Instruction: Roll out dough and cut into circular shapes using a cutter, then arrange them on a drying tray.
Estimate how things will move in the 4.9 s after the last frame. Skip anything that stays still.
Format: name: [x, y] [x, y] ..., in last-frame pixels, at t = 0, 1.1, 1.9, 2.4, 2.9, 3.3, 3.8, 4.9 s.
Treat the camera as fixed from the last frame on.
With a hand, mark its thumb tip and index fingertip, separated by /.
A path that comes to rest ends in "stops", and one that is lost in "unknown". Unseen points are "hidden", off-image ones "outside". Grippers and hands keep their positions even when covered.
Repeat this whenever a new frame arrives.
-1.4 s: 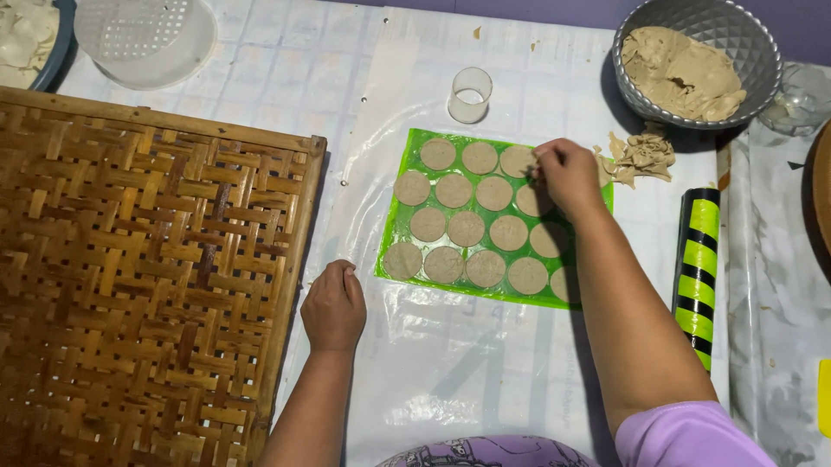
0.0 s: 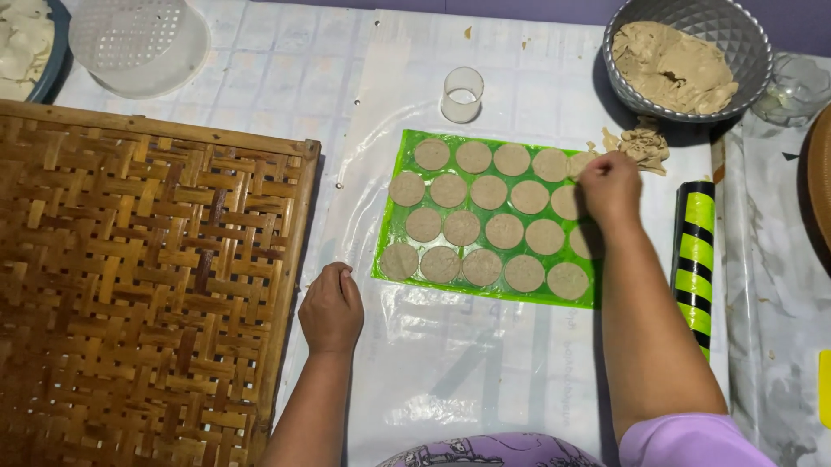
yellow plastic spatula: [825, 396] [825, 396] outside [640, 352] [622, 326] [614, 316] [517, 351] [503, 337]
round dough disc: [567, 280] [567, 280] [567, 280] [567, 280] [567, 280] [572, 268] [456, 301] [309, 157]
left hand: [345, 273]/[346, 270] [347, 266]/[347, 264] [348, 262]/[347, 259] [351, 265]/[350, 261] [353, 263]/[352, 260] [367, 260]/[366, 245] [442, 282]/[457, 283] [295, 150]/[294, 145]
right hand: [589, 169]/[591, 169] [675, 239]/[666, 228] [792, 400]/[819, 402] [598, 342]/[613, 316] [586, 320]/[599, 298] [589, 315]/[602, 288] [499, 354]/[496, 320] [486, 343]/[493, 314]

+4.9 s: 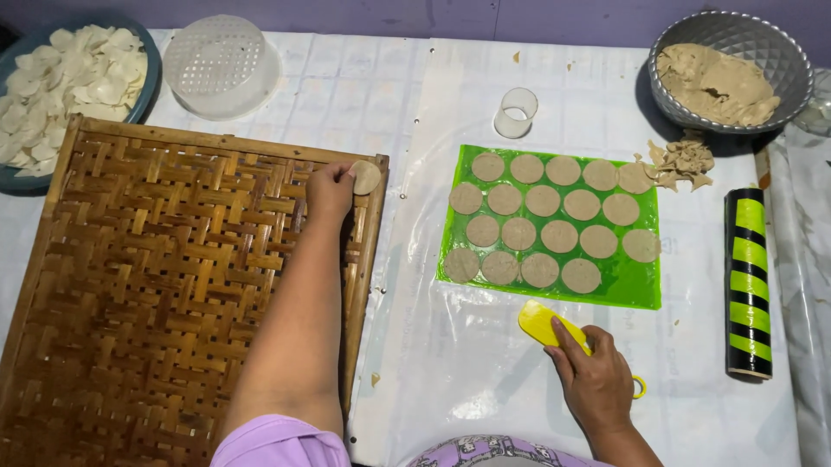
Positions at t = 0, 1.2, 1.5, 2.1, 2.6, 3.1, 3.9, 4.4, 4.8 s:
yellow plastic spatula: [571, 341] [664, 339] [662, 335] [610, 336] [650, 326] [650, 334] [646, 329] [626, 325] [614, 320]
round dough disc: [580, 275] [580, 275] [580, 275] [574, 273] [575, 279] [574, 281] [504, 268] [316, 193] [335, 176]
left hand: [354, 170]/[352, 166] [483, 312]/[481, 285] [483, 313]/[478, 287] [498, 290]/[505, 291] [528, 298]/[533, 289] [579, 269]/[579, 261] [505, 263]/[503, 256] [311, 179]/[311, 175] [320, 168]/[317, 167]
right hand: [547, 350]/[554, 321] [624, 338]/[638, 316] [618, 329]/[632, 309] [579, 333]/[587, 305] [611, 324]/[624, 300] [606, 330]/[621, 304] [604, 329]/[620, 304] [602, 328]/[615, 305] [598, 327]/[611, 304]

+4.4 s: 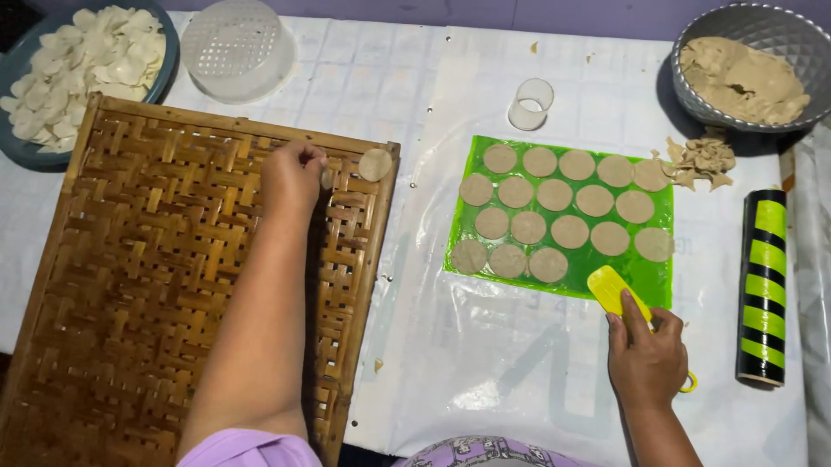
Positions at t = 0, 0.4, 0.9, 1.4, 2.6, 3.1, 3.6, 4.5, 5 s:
yellow plastic spatula: [635, 315] [628, 314] [626, 311] [654, 315] [614, 306] [564, 323] [562, 335] [562, 335] [669, 319]
round dough disc: [326, 176] [345, 160] [338, 158] stops
round dough disc: [654, 244] [654, 244] [654, 244] [654, 244] [557, 262] [451, 241] [314, 176] [305, 161] [302, 161]
left hand: [321, 162]/[321, 159] [330, 152]/[327, 152] [324, 153]/[323, 153] [322, 154]/[318, 158] [533, 260]/[559, 277] [453, 238]/[454, 231] [322, 182]/[319, 172] [291, 158]/[274, 115] [458, 280]/[452, 242]
right hand: [610, 320]/[624, 296] [606, 319]/[620, 296] [606, 318]/[618, 294] [634, 319]/[649, 298] [596, 318]/[606, 288] [544, 334]/[551, 305] [543, 346]/[547, 316] [542, 345]/[549, 316] [643, 321]/[659, 304]

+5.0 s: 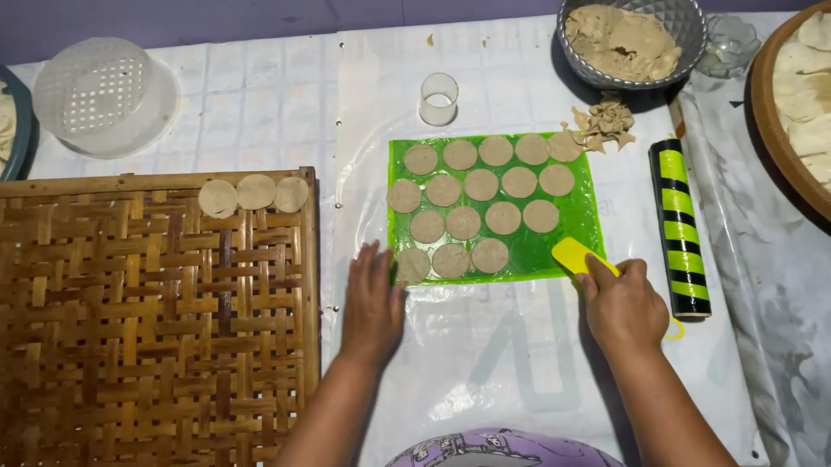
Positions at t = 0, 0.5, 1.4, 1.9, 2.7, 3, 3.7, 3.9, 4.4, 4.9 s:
yellow plastic spatula: [602, 274] [592, 247] [499, 311] [502, 313] [505, 310] [504, 312] [576, 251] [584, 224] [579, 206] [486, 288]
round dough disc: [541, 215] [541, 215] [420, 279] [217, 236] [194, 202] [175, 195] [167, 197] stops
round dough disc: [557, 180] [557, 180] [557, 180] [557, 180] [557, 180] [557, 180] [557, 180] [557, 180] [546, 177] [431, 283]
left hand: [402, 284]/[388, 248] [447, 315]/[439, 286] [419, 279]/[418, 271] [207, 244]/[203, 233] [185, 204]/[184, 198] [163, 194]/[160, 192] [209, 216]/[174, 200] [329, 253]/[309, 227] [421, 291]/[418, 268] [421, 277]/[429, 274]
right hand: [581, 281]/[592, 261] [574, 257]/[581, 241] [490, 326]/[484, 297] [489, 326]/[487, 298] [493, 330]/[493, 304] [493, 331]/[492, 303] [559, 259]/[568, 240] [565, 229]/[574, 213] [567, 216]/[575, 198] [476, 307]/[467, 280]

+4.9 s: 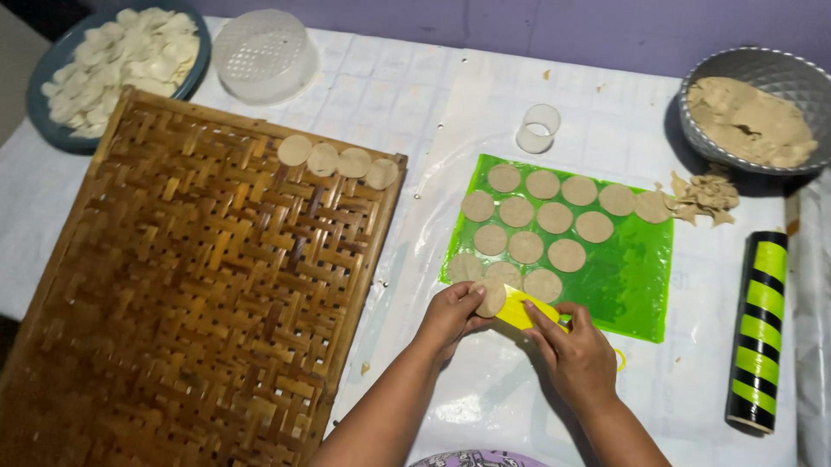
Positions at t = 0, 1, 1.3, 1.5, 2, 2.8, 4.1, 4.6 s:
yellow plastic spatula: [544, 318] [484, 333] [480, 332] [474, 330] [550, 325] [576, 321] [495, 340] [498, 339]
round dough disc: [488, 297] [261, 151] [259, 143] [257, 144] stops
round dough disc: [543, 285] [543, 285] [543, 285] [543, 285] [543, 285] [532, 285] [246, 178] [229, 135]
left hand: [481, 288]/[489, 288] [253, 150]/[252, 141] [251, 141]/[251, 133] [252, 147]/[250, 131] [341, 227]/[341, 207] [425, 309]/[433, 292] [235, 169]/[237, 164] [215, 127]/[216, 125]
right hand: [528, 333]/[528, 304] [470, 350]/[472, 324] [464, 347]/[468, 321] [462, 346]/[463, 319] [534, 338]/[543, 312] [555, 328]/[566, 308] [480, 354]/[483, 327] [485, 355]/[487, 329]

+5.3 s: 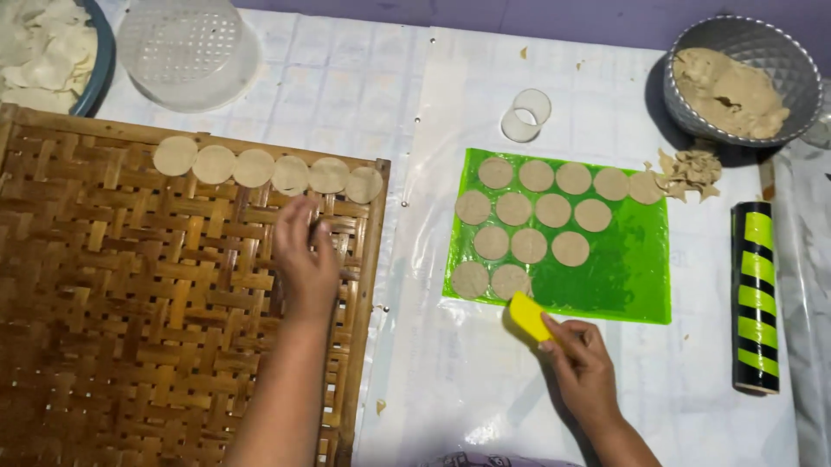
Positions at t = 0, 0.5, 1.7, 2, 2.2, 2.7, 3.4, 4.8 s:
yellow plastic spatula: [543, 331] [628, 291] [498, 355] [496, 352] [497, 351] [496, 351] [637, 297] [496, 292]
round dough disc: [570, 249] [570, 249] [257, 234] [151, 184] [140, 157] [134, 148] stops
round dough disc: [645, 187] [645, 187] [645, 187] [645, 187] [645, 187] [645, 187] [645, 187] [441, 275]
left hand: [322, 225]/[318, 205] [486, 344]/[495, 324] [257, 234]/[256, 225] [154, 182]/[158, 173] [133, 155]/[136, 146] [125, 148]/[116, 132] [467, 314]/[454, 273] [425, 270]/[424, 264]
right hand: [544, 348]/[546, 322] [607, 299]/[614, 281] [484, 371]/[481, 343] [484, 370]/[482, 344] [485, 367]/[485, 342] [483, 368]/[485, 342] [621, 301]/[631, 282] [481, 313]/[472, 287]

